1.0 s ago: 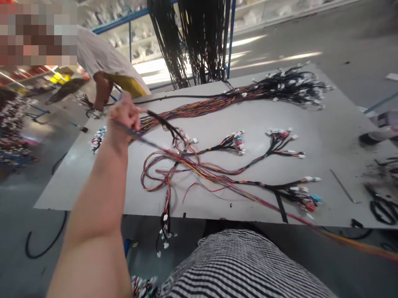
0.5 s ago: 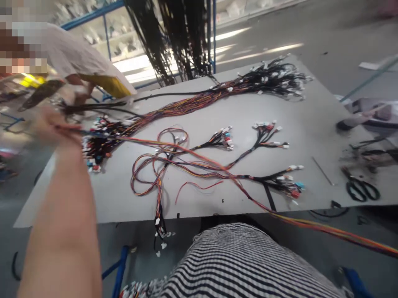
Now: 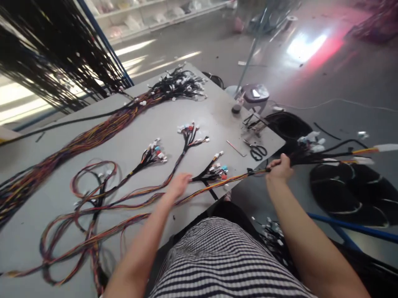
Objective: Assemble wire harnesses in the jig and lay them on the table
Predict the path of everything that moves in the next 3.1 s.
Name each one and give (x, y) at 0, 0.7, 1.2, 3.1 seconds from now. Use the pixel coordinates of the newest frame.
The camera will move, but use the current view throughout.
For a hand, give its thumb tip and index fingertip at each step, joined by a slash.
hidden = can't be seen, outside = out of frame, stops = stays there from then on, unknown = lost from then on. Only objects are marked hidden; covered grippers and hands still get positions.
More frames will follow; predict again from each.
multicolored wire harness with white connectors: (208, 189) (251, 123) (253, 120) (255, 117)
thin metal hex key: (235, 148) (235, 148) hidden (247, 134)
left hand: (200, 170)/(200, 170) (247, 126)/(247, 131) (250, 124)/(245, 125) (248, 118)/(249, 129)
right hand: (280, 156)/(278, 163) (261, 106)/(261, 113) (236, 149)/(233, 149) (263, 120)/(259, 119)

